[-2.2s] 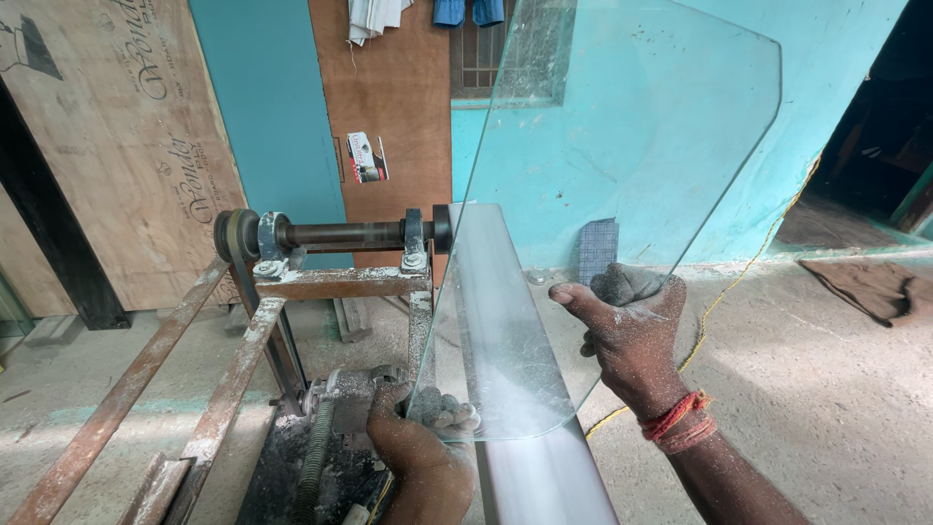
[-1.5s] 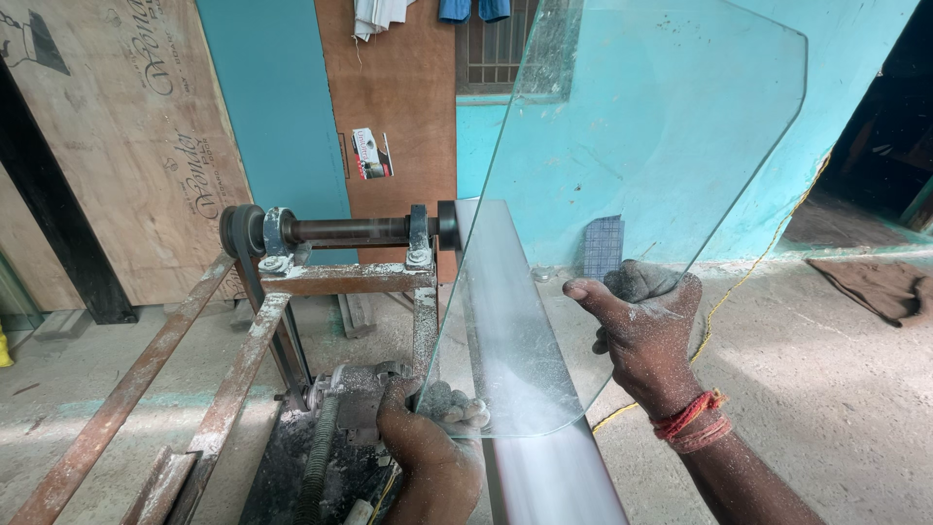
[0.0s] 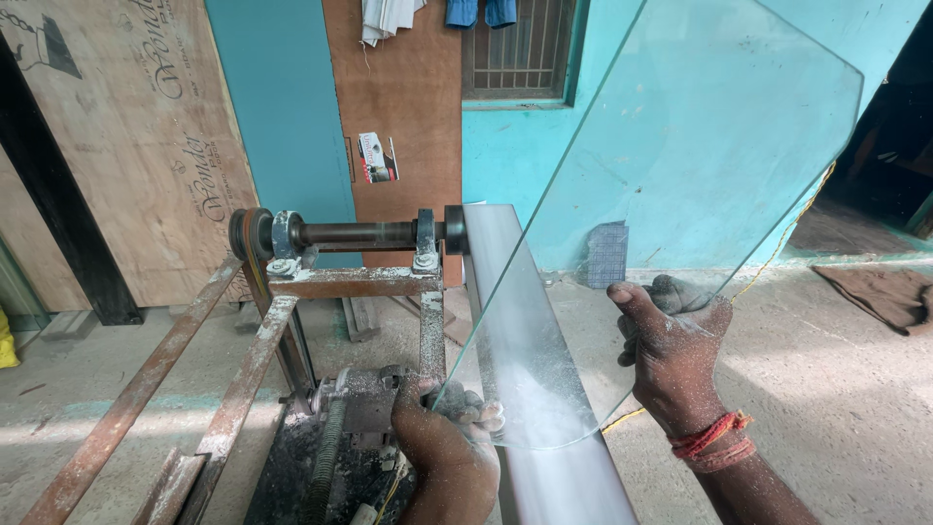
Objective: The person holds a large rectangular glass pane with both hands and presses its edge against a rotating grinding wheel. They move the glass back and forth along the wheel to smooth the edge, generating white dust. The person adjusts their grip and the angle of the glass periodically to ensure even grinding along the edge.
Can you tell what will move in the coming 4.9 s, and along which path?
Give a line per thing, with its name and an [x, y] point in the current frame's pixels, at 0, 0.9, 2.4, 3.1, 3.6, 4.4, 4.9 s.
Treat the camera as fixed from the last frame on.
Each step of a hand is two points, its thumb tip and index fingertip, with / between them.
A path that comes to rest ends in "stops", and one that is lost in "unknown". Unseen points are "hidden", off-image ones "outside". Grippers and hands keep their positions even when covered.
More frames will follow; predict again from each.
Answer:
clear glass pane: [663, 211] [683, 211] [696, 201] [710, 216] [722, 223] [738, 259] [743, 304]
left hand: [430, 383]/[447, 385] [433, 380]/[450, 383] [429, 377]/[444, 381] [424, 375]/[440, 380] [423, 370]/[439, 374] [423, 365]/[436, 373] [464, 346]/[470, 364]
right hand: [612, 285]/[623, 318] [630, 275]/[650, 318] [629, 317]/[615, 307] [626, 299]/[638, 336] [654, 287]/[651, 328] [687, 303]/[673, 319] [754, 340]/[689, 304]

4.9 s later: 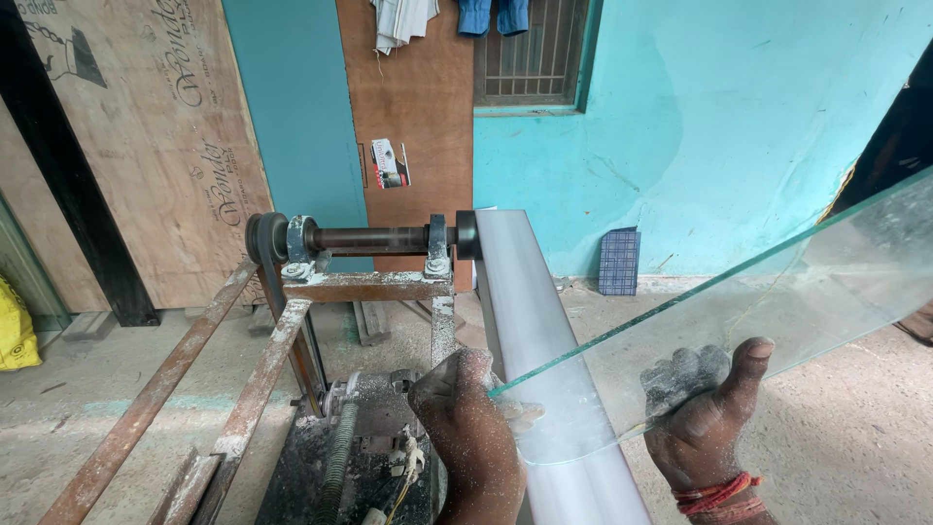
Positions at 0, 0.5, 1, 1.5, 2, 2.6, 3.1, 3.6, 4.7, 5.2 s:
clear glass pane: [758, 314] [758, 369] [776, 390] [773, 380] [770, 376] [772, 377] [769, 364] [764, 285] [642, 193] [723, 220]
left hand: [476, 353]/[482, 371] [516, 339]/[522, 385] [560, 329]/[551, 381] [556, 316]/[564, 357] [545, 322]/[549, 377] [544, 330]/[547, 380] [531, 334]/[541, 372] [462, 373]/[475, 377] [448, 383]/[465, 388] [450, 380]/[467, 390]
right hand: [770, 351]/[703, 313] [785, 393]/[750, 339] [794, 409]/[751, 355] [797, 411]/[749, 374] [792, 405]/[753, 371] [793, 410]/[769, 387] [797, 390]/[730, 344] [735, 330]/[700, 326] [605, 315]/[592, 306] [657, 303]/[659, 348]

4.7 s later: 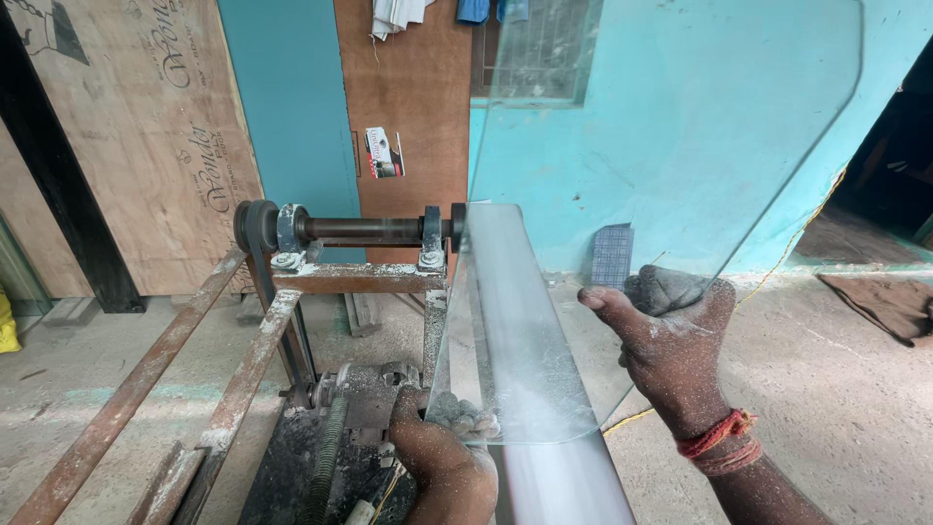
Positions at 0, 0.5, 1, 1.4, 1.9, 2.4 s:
clear glass pane: [641, 190] [723, 219] [746, 281] [756, 331] [766, 386] [711, 340]
left hand: [440, 379]/[457, 384] [442, 376]/[459, 386] [445, 360]/[462, 373] [468, 342]/[488, 364] [538, 326]/[539, 373] [484, 193]/[487, 225]
right hand: [600, 313]/[588, 303] [654, 301]/[654, 347] [708, 329]/[691, 338] [750, 356]/[702, 342] [776, 414]/[715, 375] [795, 376]/[816, 369]

